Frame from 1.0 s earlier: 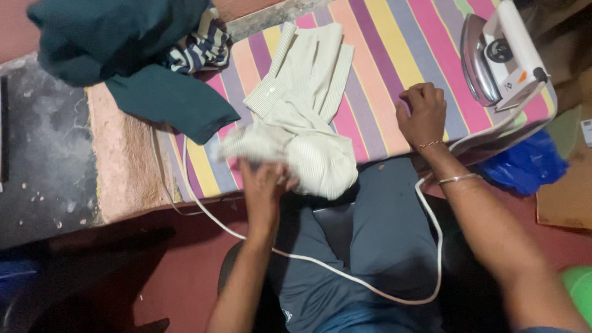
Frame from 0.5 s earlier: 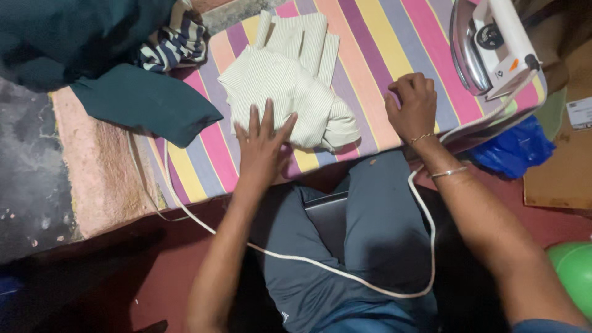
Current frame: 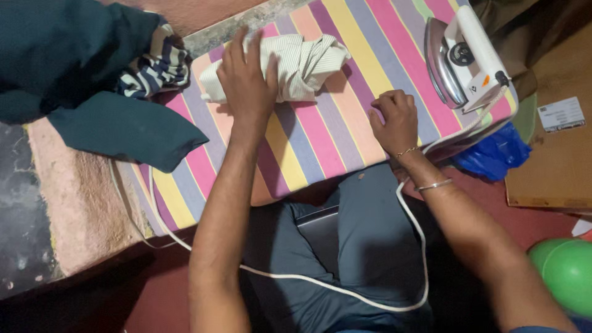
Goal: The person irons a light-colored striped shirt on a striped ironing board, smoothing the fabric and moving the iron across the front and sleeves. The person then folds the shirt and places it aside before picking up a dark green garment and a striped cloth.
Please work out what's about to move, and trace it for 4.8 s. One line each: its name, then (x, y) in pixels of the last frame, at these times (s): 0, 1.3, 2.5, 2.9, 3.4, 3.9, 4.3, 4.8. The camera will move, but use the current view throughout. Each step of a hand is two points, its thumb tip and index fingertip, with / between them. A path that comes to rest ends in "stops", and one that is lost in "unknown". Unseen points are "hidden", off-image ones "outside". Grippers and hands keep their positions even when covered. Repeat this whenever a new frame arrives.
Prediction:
light pinstriped shirt: (285, 68) outside outside outside stops
dark green garment: (79, 79) (79, 79) (79, 79) (79, 79) (63, 64) (29, 115) outside outside
left hand: (277, 64)/(259, 35) (382, 51)/outside (387, 39)/(380, 7) (120, 79)/(58, 39) outside unknown
right hand: (372, 113)/(375, 107) (376, 111)/(379, 104) (377, 110)/(379, 103) (379, 108)/(382, 101) (378, 108)/(380, 102) (382, 113)/(384, 108) (387, 123)/(389, 117) (379, 130)/(383, 124)

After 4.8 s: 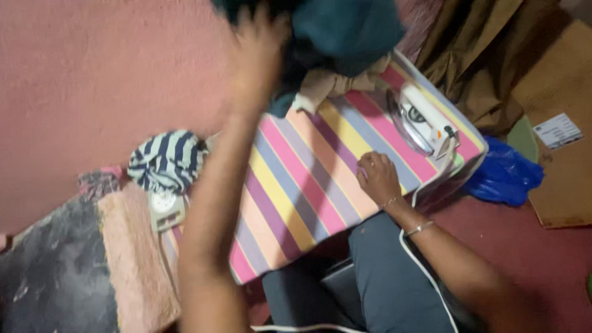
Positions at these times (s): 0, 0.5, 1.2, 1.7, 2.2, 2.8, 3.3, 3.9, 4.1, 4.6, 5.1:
dark green garment: (324, 37) (348, 44) (338, 38) (319, 69) stops
navy and white striped T-shirt: (166, 161) (166, 161) (166, 161) (166, 161) (103, 156) (178, 315) (269, 226) (292, 217) (295, 213) (293, 217) (322, 278)
left hand: (285, 70)/(280, 44) (358, 100)/(339, 71) (344, 108)/(336, 80) (161, 153)/(131, 160) (32, 137)/(36, 126) outside outside (230, 248)/(204, 232) (232, 234)/(214, 223) (214, 243)/(206, 237) outside
right hand: (358, 171)/(359, 165) (357, 161)/(358, 156) (361, 162)/(361, 155) (360, 162)/(358, 156) (357, 160)/(357, 154) (318, 223)/(315, 223) (444, 163)/(443, 147) (352, 198)/(354, 182) (327, 194)/(331, 171) (350, 195)/(361, 189) outside/(465, 308)

